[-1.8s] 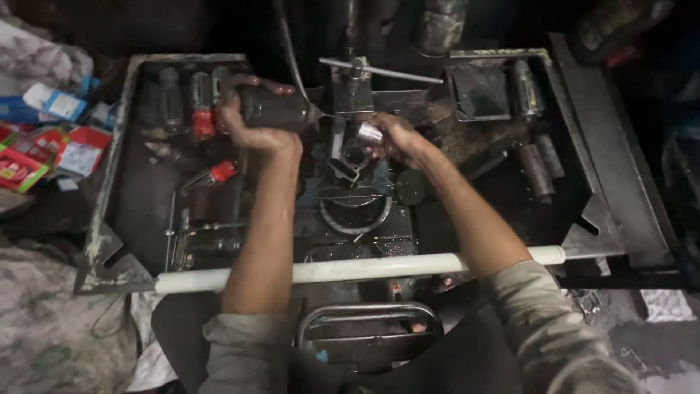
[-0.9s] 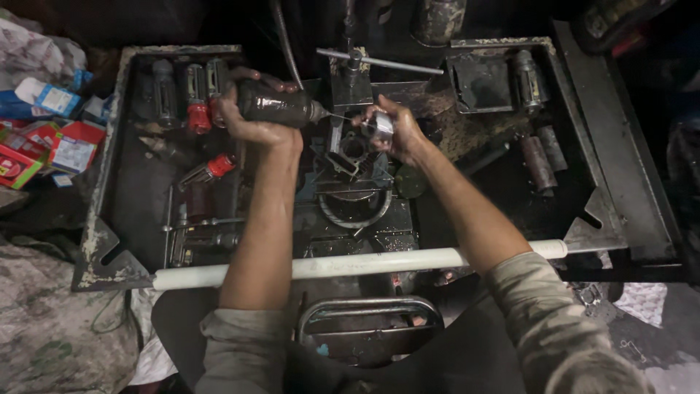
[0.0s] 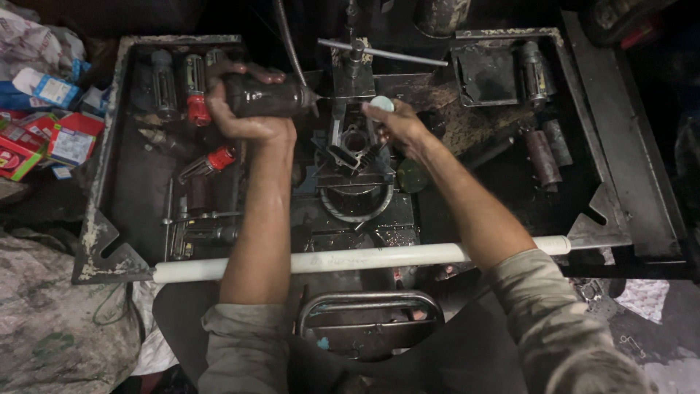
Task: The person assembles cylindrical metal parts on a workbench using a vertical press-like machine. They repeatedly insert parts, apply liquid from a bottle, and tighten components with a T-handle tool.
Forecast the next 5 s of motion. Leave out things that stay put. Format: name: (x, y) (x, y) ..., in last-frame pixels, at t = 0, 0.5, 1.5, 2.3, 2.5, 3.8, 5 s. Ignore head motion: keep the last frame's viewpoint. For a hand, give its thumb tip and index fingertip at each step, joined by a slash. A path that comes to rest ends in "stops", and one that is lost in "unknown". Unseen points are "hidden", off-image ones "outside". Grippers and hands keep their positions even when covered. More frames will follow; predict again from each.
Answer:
dark oil squeeze bottle: (268, 98) (273, 96) (323, 84) (329, 82) (330, 83) hidden (510, 68)
small silver piston: (381, 108) (364, 113) (362, 135) (358, 137) (357, 134) (354, 142) hidden
metal T-handle tool: (180, 219) (180, 219) (180, 219) (180, 219) (180, 219) (180, 219) (345, 87)
left hand: (213, 87)/(238, 66) (221, 79)/(247, 66) (328, 71)/(333, 76) (331, 72)/(339, 80) (333, 72)/(342, 82) (178, 196)/(169, 197) (332, 105)/(340, 74)
right hand: (371, 104)/(373, 114) (367, 101)/(359, 117) (371, 141)/(365, 140) (342, 175)/(353, 152) (344, 172)/(349, 154) (483, 57)/(540, 24) (383, 133)/(381, 147)

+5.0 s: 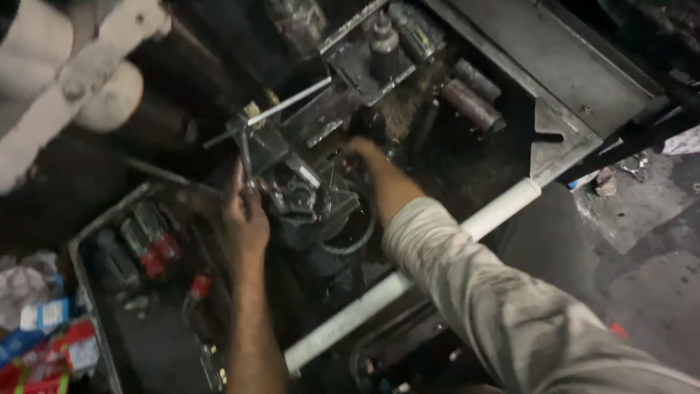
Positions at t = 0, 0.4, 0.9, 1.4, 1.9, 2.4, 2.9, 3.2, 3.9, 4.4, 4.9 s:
small silver piston: hidden hidden (349, 171) (287, 176) (292, 192) (292, 196) hidden hidden hidden hidden hidden
metal T-handle tool: (247, 173) (278, 192) (246, 173) (190, 183) (160, 195) (178, 190) (168, 199) (173, 192) (169, 198) (173, 198) (188, 197)
left hand: (252, 188)/(240, 159) (280, 201)/(280, 178) (251, 189)/(244, 168) (213, 179)/(195, 157) (199, 177)/(172, 158) (216, 176)/(191, 156) (220, 176)/(189, 156) (222, 176)/(197, 157) (229, 176)/(197, 151) (238, 172)/(201, 147) (245, 173)/(214, 148)
right hand: (328, 159)/(335, 170) (320, 164)/(321, 179) (325, 167)/(334, 170) (295, 183)/(291, 155) (300, 195)/(298, 179) (305, 221)/(303, 191) (322, 225)/(311, 201) (320, 236)/(321, 220) (315, 233)/(317, 220) (318, 225)/(322, 214) (311, 221)/(310, 198)

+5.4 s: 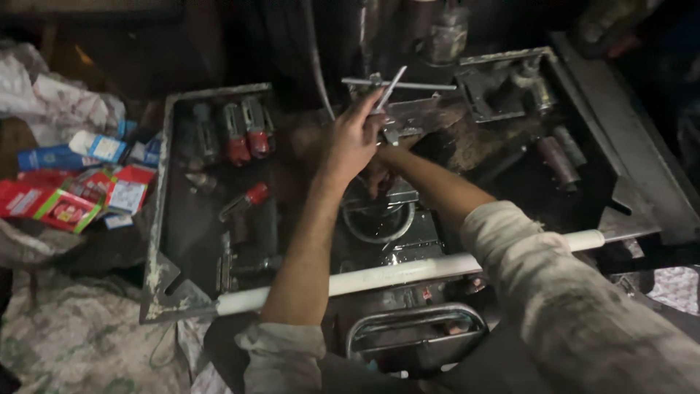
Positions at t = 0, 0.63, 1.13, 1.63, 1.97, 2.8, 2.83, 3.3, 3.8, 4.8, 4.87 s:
small silver piston: hidden hidden hidden (392, 185) (439, 165) (497, 164) (505, 153) hidden hidden hidden hidden
metal T-handle tool: (386, 95) (430, 114) (423, 136) (446, 113) (442, 120) (412, 117) (412, 116) (421, 107) (416, 110) (216, 237) (224, 240)
left hand: (383, 118)/(382, 84) (362, 148)/(377, 124) (360, 170)/(374, 151) (370, 152)/(375, 136) (376, 141)/(383, 123) (374, 138)/(385, 112) (373, 138)/(383, 112) (370, 136)/(373, 116) (369, 139)/(368, 122) (203, 199)/(202, 204) (209, 207)/(203, 205)
right hand: (368, 213)/(378, 197) (401, 167)/(400, 166) (380, 189)/(378, 185) (392, 183)/(388, 176) (434, 159)/(422, 149) (510, 168)/(499, 161) (529, 152)/(513, 141) unknown

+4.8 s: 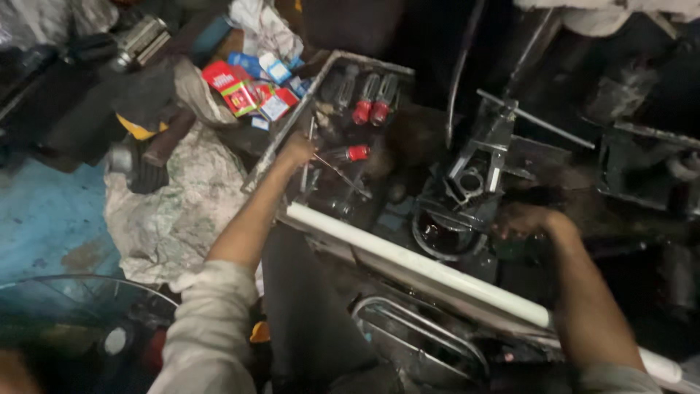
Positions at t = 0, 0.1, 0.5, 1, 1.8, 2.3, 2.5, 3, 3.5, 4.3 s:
metal T-handle tool: (318, 158) (322, 164) (330, 176) stops
maroon sandpaper strip: hidden hidden hidden (394, 154) (505, 151) (515, 144) (520, 142) (512, 157) (470, 194) (484, 177)
left hand: (322, 138)/(319, 143) (323, 147)/(319, 144) (353, 175)/(337, 161) (395, 148)/(397, 136) (494, 159)/(498, 134) (477, 144)/(474, 113) (476, 135)/(474, 118) (480, 144)/(476, 118) (451, 210)/(470, 155) (340, 196)/(343, 198)
right hand: (492, 238)/(480, 231) (488, 230)/(480, 230) (492, 227)/(478, 222) (474, 195)/(468, 185) (524, 160)/(529, 160) (570, 157)/(579, 154) (581, 157)/(603, 159) (630, 149)/(556, 180) (476, 186)/(472, 172) (492, 183)/(498, 156)

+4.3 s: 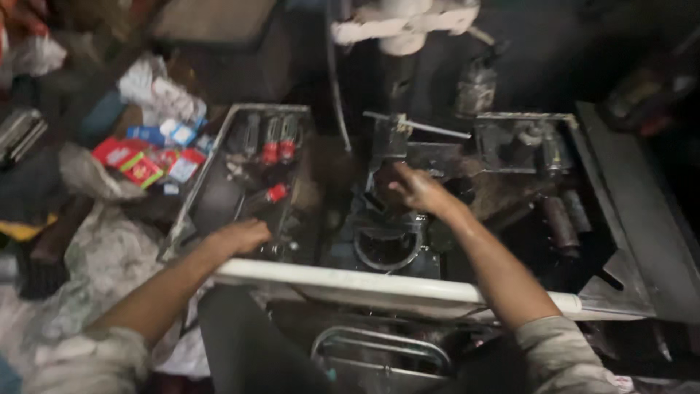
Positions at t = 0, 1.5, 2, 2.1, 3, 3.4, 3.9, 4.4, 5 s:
maroon sandpaper strip: (390, 186) (397, 196) (378, 194) (378, 196) (403, 182) (376, 196) (389, 187) (396, 199) (410, 232)
gray-capped cylindrical honing tool: hidden (380, 171) (360, 158) (363, 161) (393, 143) (368, 169) (363, 166) (396, 169) (414, 185)
left hand: (268, 241)/(272, 242) (394, 171)/(388, 155) (375, 161)/(358, 143) (378, 165)/(358, 149) (346, 135)/(358, 140) (355, 165)/(384, 163) (353, 160)/(375, 170) (411, 206)/(391, 168) (415, 225)/(427, 215)
right hand: (400, 189)/(398, 165) (405, 174)/(403, 160) (380, 182)/(386, 154) (374, 194)/(387, 156) (402, 166)/(409, 144) (386, 189)/(387, 170) (414, 154)/(403, 170) (438, 144)/(426, 156) (443, 154)/(441, 169)

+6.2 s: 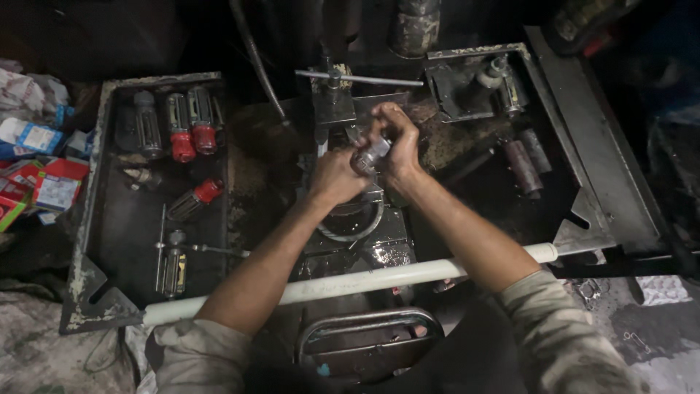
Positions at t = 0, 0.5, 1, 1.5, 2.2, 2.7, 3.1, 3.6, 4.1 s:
maroon sandpaper strip: (359, 181) (361, 180) (363, 184) (372, 207) (367, 208) (363, 210) (361, 214) (360, 211) (370, 214)
gray-capped cylindrical honing tool: (370, 156) (373, 160) (369, 164) (374, 171) (377, 173) (375, 175) (373, 179) (372, 176) (377, 180)
left hand: (371, 177)/(365, 158) (370, 175)/(365, 147) (363, 182)/(365, 172) (373, 198)/(381, 187) (367, 213)/(383, 187) (373, 207)/(374, 201) (372, 204)/(371, 179) (372, 201)/(378, 193) (373, 201)/(380, 191)
right hand: (390, 110)/(378, 112) (392, 118)/(387, 116) (384, 115)/(373, 122) (386, 115)/(377, 125) (403, 111)/(387, 119) (396, 117)/(380, 126) (388, 122)/(372, 131) (388, 119)/(375, 126) (382, 123)/(375, 128)

